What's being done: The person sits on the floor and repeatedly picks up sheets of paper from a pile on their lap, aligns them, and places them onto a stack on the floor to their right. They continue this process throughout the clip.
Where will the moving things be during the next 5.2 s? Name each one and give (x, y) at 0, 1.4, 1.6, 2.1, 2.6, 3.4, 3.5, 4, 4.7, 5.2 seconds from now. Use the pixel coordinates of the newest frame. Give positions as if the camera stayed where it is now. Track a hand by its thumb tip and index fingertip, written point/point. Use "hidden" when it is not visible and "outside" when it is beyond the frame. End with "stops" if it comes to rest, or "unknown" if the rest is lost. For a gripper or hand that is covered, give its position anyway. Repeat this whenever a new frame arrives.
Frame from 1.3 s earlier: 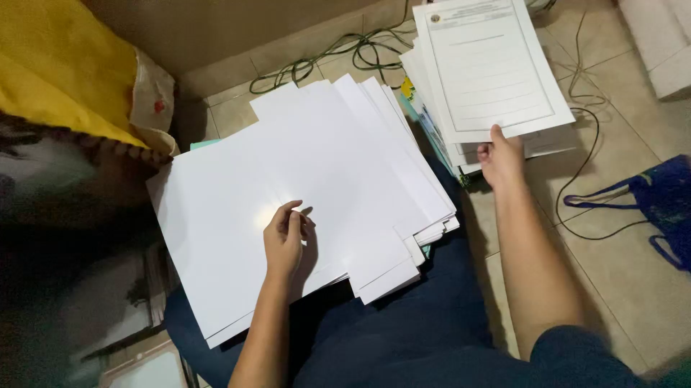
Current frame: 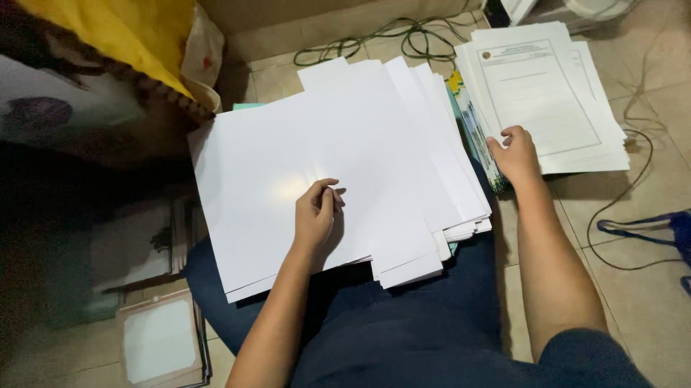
left hand: (329, 188)/(338, 182) (346, 213)/(344, 194) (335, 211)/(330, 189) (381, 276)/(389, 237) (358, 222)/(355, 192) (345, 214)/(337, 185) (344, 216)/(337, 186) (336, 216)/(335, 186) (347, 213)/(341, 188) (339, 216)/(333, 187)
right hand: (486, 143)/(503, 133) (435, 198)/(438, 189) (414, 185)/(415, 158) (454, 185)/(447, 157) (407, 183)/(415, 162) (373, 199)/(387, 166) (379, 194)/(396, 160) (375, 194)/(390, 159) (353, 211)/(359, 176) (347, 217)/(349, 181)

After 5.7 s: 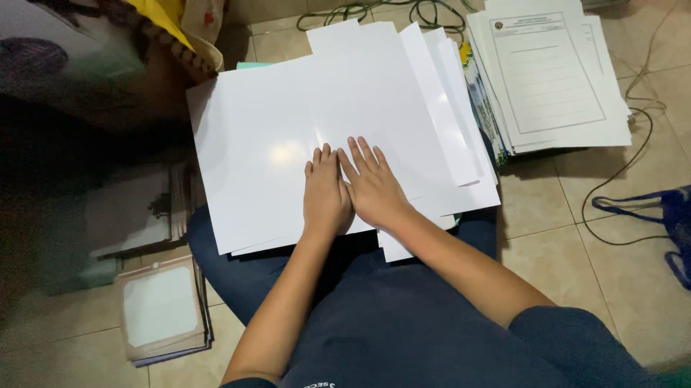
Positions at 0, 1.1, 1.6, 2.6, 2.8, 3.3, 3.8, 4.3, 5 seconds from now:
glossy white folder with orange crest: (326, 135) (329, 131) (334, 135) (283, 158) (292, 160) (285, 162) (286, 158) stops
left hand: (338, 174)/(334, 150) (332, 177)/(333, 149) (359, 177)/(340, 149) (385, 236)/(389, 200) (382, 237)/(395, 200) (383, 239)/(391, 195) (376, 230)/(389, 186) (370, 231)/(384, 187) (376, 230)/(387, 185)
right hand: (347, 183)/(349, 149) (372, 164)/(379, 130) (393, 166)/(409, 132) (382, 159)/(395, 123) (381, 136)/(389, 103) (375, 130)/(381, 98) (384, 162)/(392, 128) (365, 91)/(375, 62) (366, 85)/(379, 56)

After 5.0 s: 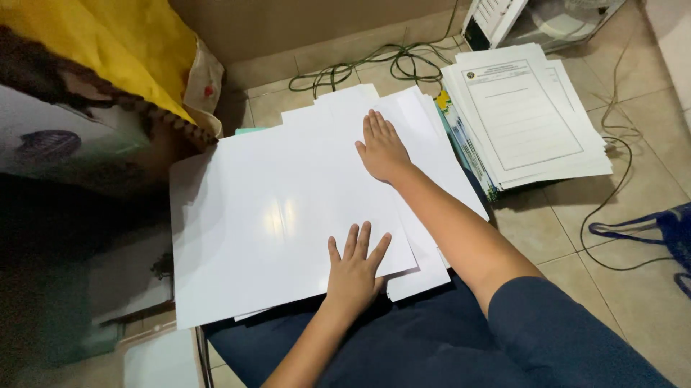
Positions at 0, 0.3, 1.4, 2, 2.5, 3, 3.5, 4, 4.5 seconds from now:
glossy white folder with orange crest: (287, 212) (290, 213) (287, 213) (288, 213) (288, 213) (287, 209) (289, 211) (285, 207) (316, 218)
left hand: (381, 279)/(387, 234) (380, 276)/(388, 233) (377, 276)/(386, 234) (380, 279)/(387, 232) (381, 278)/(386, 234) (381, 279)/(388, 232) (384, 275)/(387, 230) (382, 276)/(387, 230) (368, 292)/(409, 256)
right hand: (358, 142)/(367, 115) (386, 217)/(389, 185) (364, 170)/(367, 141) (382, 211)/(387, 178) (359, 149)/(370, 123) (364, 158)/(376, 130) (383, 207)/(389, 176) (356, 139)/(367, 112) (467, 178)/(451, 167)

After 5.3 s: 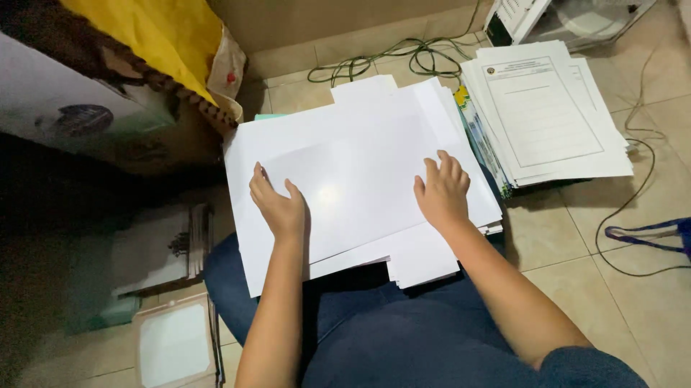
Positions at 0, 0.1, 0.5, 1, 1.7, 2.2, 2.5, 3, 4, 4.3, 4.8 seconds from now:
glossy white folder with orange crest: (362, 178) (360, 183) (358, 183) (355, 189) (351, 184) (355, 186) (357, 186) (352, 182) (347, 191) (346, 184) (349, 179)
left hand: (284, 180)/(261, 165) (293, 183)/(262, 165) (313, 182)/(297, 160) (330, 173)/(301, 156) (337, 172)/(309, 152) (329, 174)/(309, 153) (330, 173)/(309, 154) (328, 168)/(309, 149) (288, 186)/(266, 168) (326, 168)/(315, 145) (328, 168)/(311, 146)
right hand: (417, 180)/(428, 161) (403, 183)/(412, 164) (330, 176)/(332, 150) (341, 172)/(347, 142) (355, 157)/(356, 131) (412, 158)/(416, 132) (415, 157)/(418, 131) (342, 158)/(343, 131) (385, 146)/(405, 120) (338, 177)/(341, 146) (347, 155)/(355, 127)

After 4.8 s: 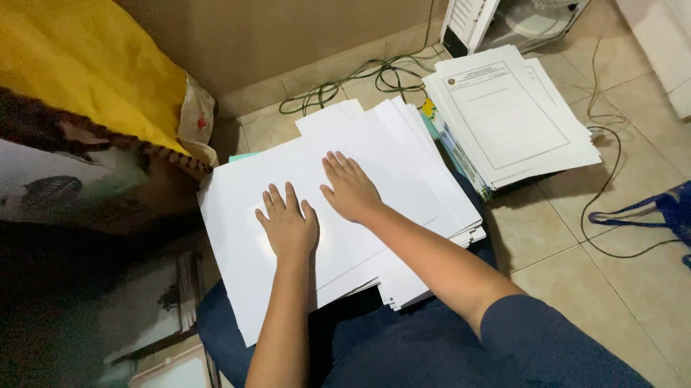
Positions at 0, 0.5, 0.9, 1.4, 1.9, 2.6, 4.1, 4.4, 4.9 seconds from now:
right hand: (322, 189)/(325, 160) (309, 209)/(306, 181) (358, 168)/(373, 140) (311, 191)/(316, 164) (356, 173)/(375, 148) (368, 163)/(386, 140) (351, 174)/(359, 147) (307, 203)/(308, 174) (355, 171)/(363, 144)

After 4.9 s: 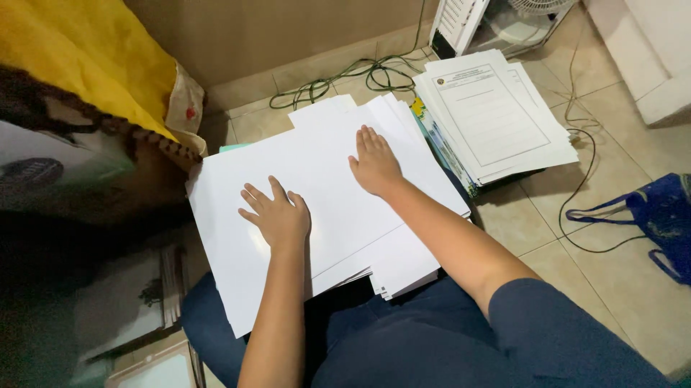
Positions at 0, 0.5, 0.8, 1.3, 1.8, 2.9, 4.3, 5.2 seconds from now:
glossy white folder with orange crest: (318, 207) (319, 207) (321, 203) (319, 204) (323, 204) (320, 207) (312, 209) (286, 176)
left hand: (292, 195)/(269, 179) (262, 207)/(243, 191) (271, 193)/(236, 184) (261, 200)/(240, 186) (296, 188)/(279, 170) (262, 216)/(239, 199) (309, 275)/(300, 247) (300, 255)/(290, 238)
right hand: (350, 158)/(358, 131) (336, 165)/(343, 136) (339, 164)/(351, 134) (346, 156)/(360, 129) (304, 183)/(306, 155) (362, 156)/(374, 130) (409, 192)/(432, 165) (397, 260)/(384, 238)

